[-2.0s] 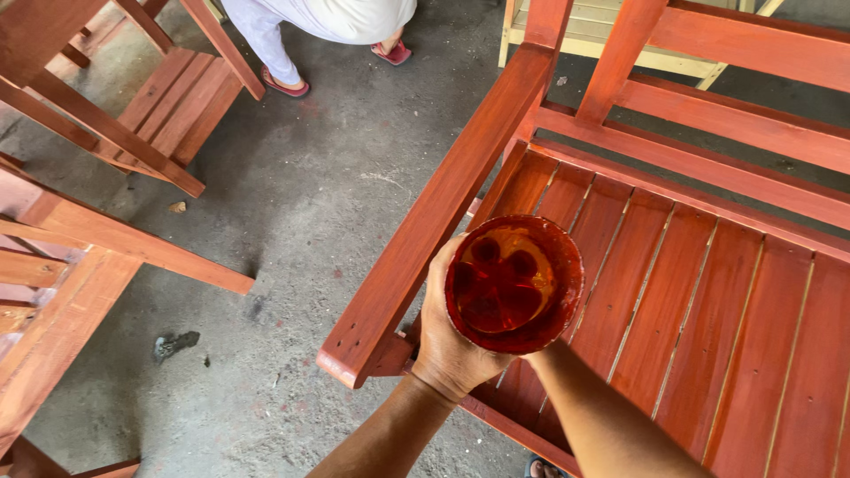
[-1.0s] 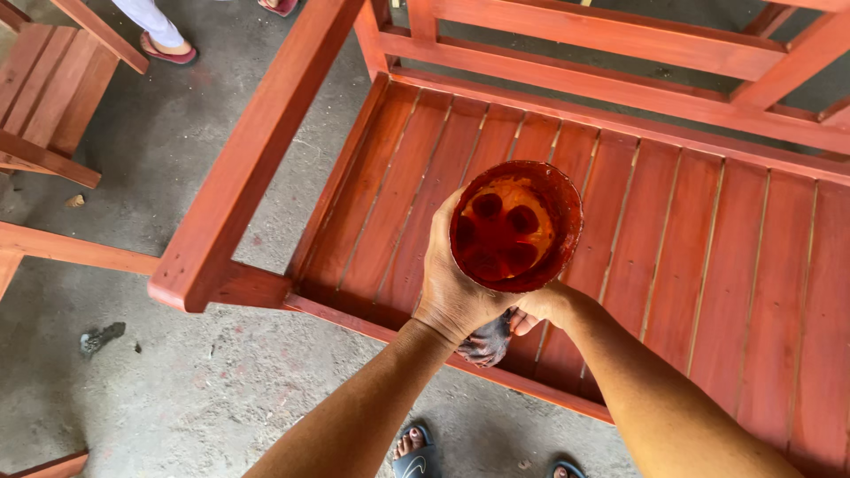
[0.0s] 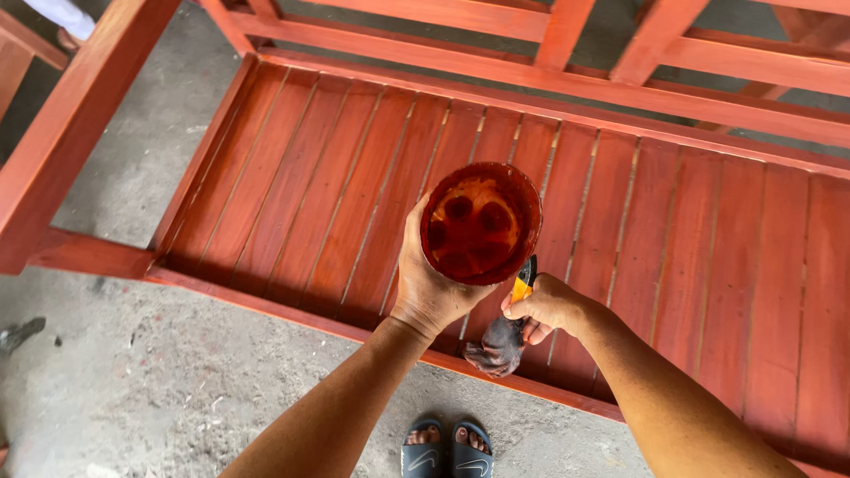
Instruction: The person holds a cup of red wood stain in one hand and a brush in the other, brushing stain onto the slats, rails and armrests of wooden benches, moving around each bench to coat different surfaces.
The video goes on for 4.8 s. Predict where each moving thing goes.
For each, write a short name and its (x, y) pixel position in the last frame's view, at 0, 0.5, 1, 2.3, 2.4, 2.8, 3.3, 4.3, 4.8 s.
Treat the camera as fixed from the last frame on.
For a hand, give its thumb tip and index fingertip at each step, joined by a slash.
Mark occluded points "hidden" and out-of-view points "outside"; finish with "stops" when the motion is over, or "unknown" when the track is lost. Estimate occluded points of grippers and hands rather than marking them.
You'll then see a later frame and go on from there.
plastic cup of red stain: (481, 223) (558, 242) (688, 274) (732, 282) (721, 278) (673, 267) (743, 270) (723, 260) (531, 229)
paintbrush with orange and black handle: (509, 323) (561, 345) (664, 376) outside outside (848, 436) (836, 430) (842, 430) (582, 352)
left hand: (507, 270)/(438, 191) (580, 293)/(524, 202) (704, 326)/(645, 236) (750, 339)/(690, 241) (737, 336)/(673, 236) (700, 320)/(634, 224) (769, 328)/(700, 227) (746, 319)/(674, 219) (558, 278)/(480, 198)
right hand: (508, 312)/(507, 308) (560, 338)/(556, 334) (666, 370)/(659, 363) (846, 451)/outside (845, 450)/(836, 454) (837, 442)/(836, 437) (828, 438)/(828, 435) (829, 431)/(830, 419) (578, 347)/(575, 352)

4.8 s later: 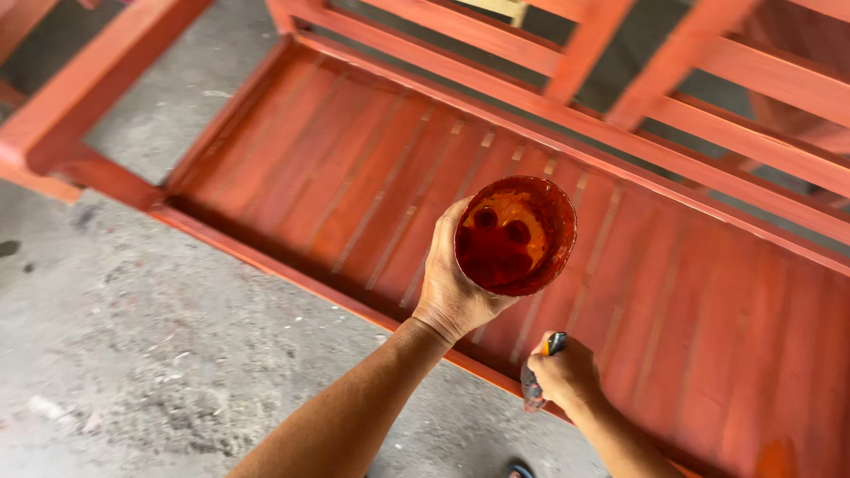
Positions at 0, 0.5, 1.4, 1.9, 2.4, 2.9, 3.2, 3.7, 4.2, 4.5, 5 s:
plastic cup of red stain: (515, 235) (282, 172) (234, 102) (251, 104) (268, 85) (279, 82) (282, 78) (274, 61) (271, 76) (278, 71) (283, 81)
paintbrush with orange and black handle: (541, 364) (370, 302) (221, 241) (319, 246) (353, 241) (381, 139) (360, 84) (274, 256) (386, 111) (393, 159) (323, 243)
left hand: (531, 283)/(476, 199) (313, 214)/(235, 144) (260, 146)/(182, 72) (267, 143)/(202, 68) (293, 124)/(230, 48) (304, 115)/(247, 48) (307, 111)/(250, 42) (296, 94)/(244, 31) (287, 109)/(243, 42) (298, 109)/(245, 36) (303, 121)/(255, 46)
right hand: (537, 359)/(534, 363) (364, 293)/(368, 294) (231, 250)/(238, 249) (308, 244)/(313, 244) (346, 236)/(351, 239) (379, 140)/(374, 125) (366, 109)/(366, 96) (255, 245)/(263, 244) (369, 101)/(370, 95) (368, 154)/(372, 155) (322, 250)/(323, 248)

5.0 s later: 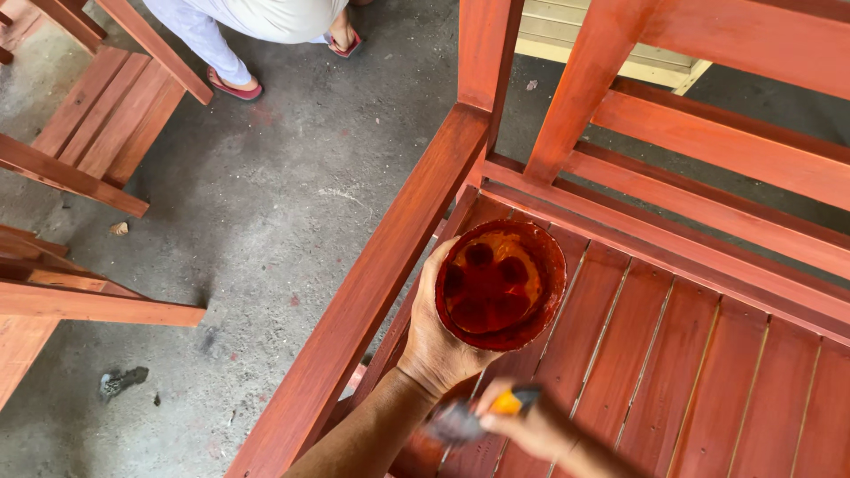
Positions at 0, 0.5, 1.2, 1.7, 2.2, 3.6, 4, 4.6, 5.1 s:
plastic cup of red stain: (501, 284) (517, 270) (526, 277) (531, 291) (556, 305) (580, 311) (587, 313) (629, 328) (651, 323)
paintbrush with orange and black handle: (486, 410) (601, 283) (566, 356) (632, 304) outside (681, 336) (690, 353) (647, 465) (734, 322)
left hand: (526, 336)/(465, 241) (544, 322)/(486, 229) (554, 329)/(495, 234) (559, 341)/(499, 247) (576, 352)/(515, 259) (596, 362)/(542, 262) (602, 365)/(549, 265) (640, 379)/(589, 273) (672, 372)/(614, 276)
right hand: (486, 421)/(486, 415) (580, 284)/(584, 272) (558, 368)/(556, 361) (612, 308)/(611, 302) outside (670, 346)/(664, 334) (676, 362)/(671, 354) (655, 477)/(651, 466) (710, 325)/(709, 319)

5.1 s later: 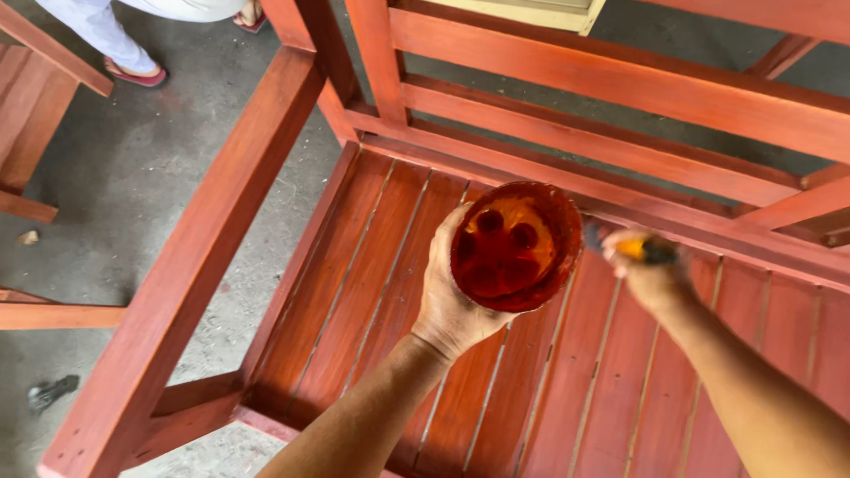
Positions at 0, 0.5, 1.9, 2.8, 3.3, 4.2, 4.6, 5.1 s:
plastic cup of red stain: (515, 247) (555, 252) (566, 311) (614, 278) (622, 286) (661, 319) (666, 322) (678, 308)
paintbrush with orange and black handle: (624, 246) (570, 471) (586, 472) (644, 391) (634, 378) (662, 463) (671, 411) (733, 246)
left hand: (540, 291)/(476, 207) (578, 298)/(514, 210) (591, 358)/(521, 271) (641, 323)/(568, 244) (647, 333)/(580, 249) (680, 360)/(615, 286) (688, 370)/(617, 286) (705, 354)/(630, 277)
right hand: (606, 251)/(604, 246) outside outside (650, 403)/(647, 399) (642, 387)/(640, 382) outside (680, 422)/(679, 419) (724, 255)/(724, 245)

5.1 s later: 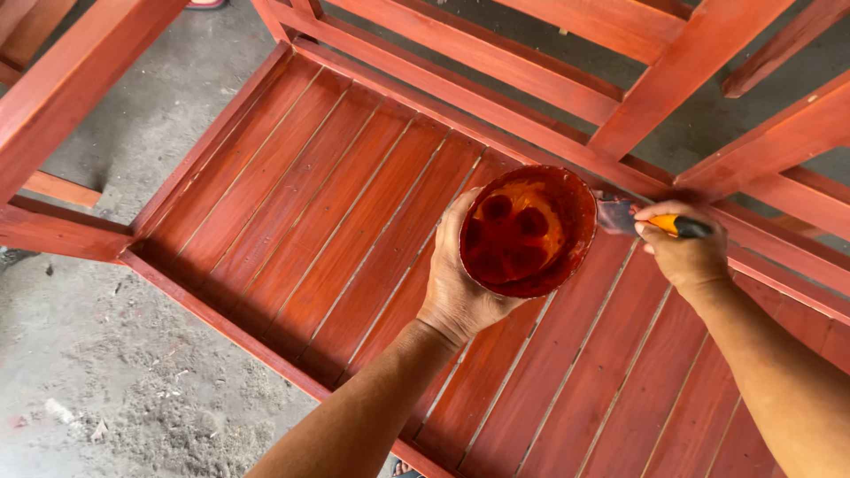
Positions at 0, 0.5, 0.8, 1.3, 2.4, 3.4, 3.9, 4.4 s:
plastic cup of red stain: (527, 231) (540, 265) (561, 259) (571, 245) (601, 277) (626, 316) (644, 297) (672, 303)
paintbrush with orange and black handle: (647, 220) (532, 467) (581, 382) (665, 252) (686, 282) outside (733, 298) (670, 419)
left hand: (549, 283)/(485, 190) (553, 319)/(499, 221) (571, 313)/(521, 212) (589, 298)/(530, 199) (617, 324)/(564, 230) (636, 368)/(586, 267) (653, 353)/(603, 246) (678, 361)/(628, 254)
right hand: (638, 229)/(639, 219) (536, 473)/(535, 465) (585, 392)/(583, 384) (646, 258)/(650, 250) (676, 286)/(680, 278) outside (717, 301)/(722, 292) (668, 434)/(668, 434)

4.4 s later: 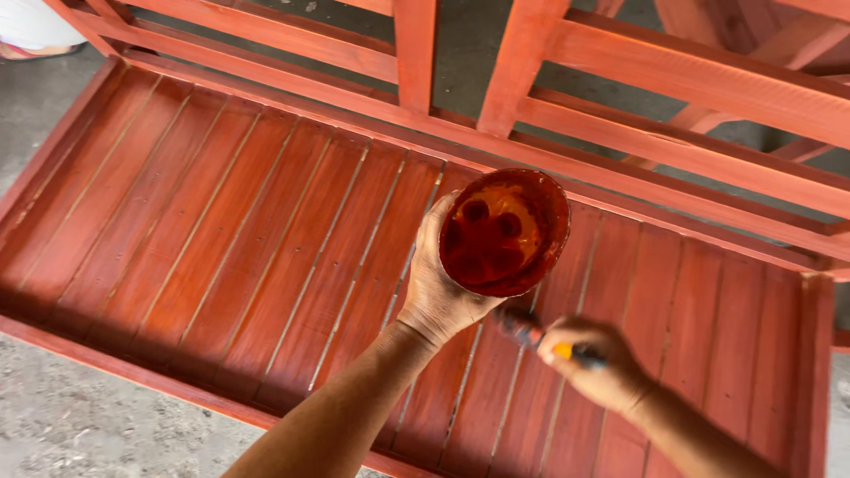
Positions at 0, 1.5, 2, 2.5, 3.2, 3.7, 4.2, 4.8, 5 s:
plastic cup of red stain: (505, 232) (569, 248) (571, 259) (575, 253) (597, 270) (615, 260) (638, 292) (656, 304) (645, 284)
paintbrush with orange and black handle: (550, 344) (581, 384) (621, 362) (666, 272) (635, 439) (697, 247) (672, 390) (709, 349) (732, 278)
left hand: (523, 282)/(460, 196) (588, 297)/(527, 209) (587, 308)/(529, 223) (587, 297)/(536, 219) (612, 318)/(559, 229) (631, 305)/(571, 223) (647, 340)/(595, 253) (669, 359)/(619, 262) (656, 332)/(604, 242)
right hand: (551, 358)/(550, 357) (588, 401)/(587, 396) (622, 371)/(619, 362) (648, 280)/(644, 274) (635, 451)/(630, 441) (693, 253)/(696, 244) (671, 407)/(664, 398) (708, 364)/(701, 353) (718, 287)/(719, 277)

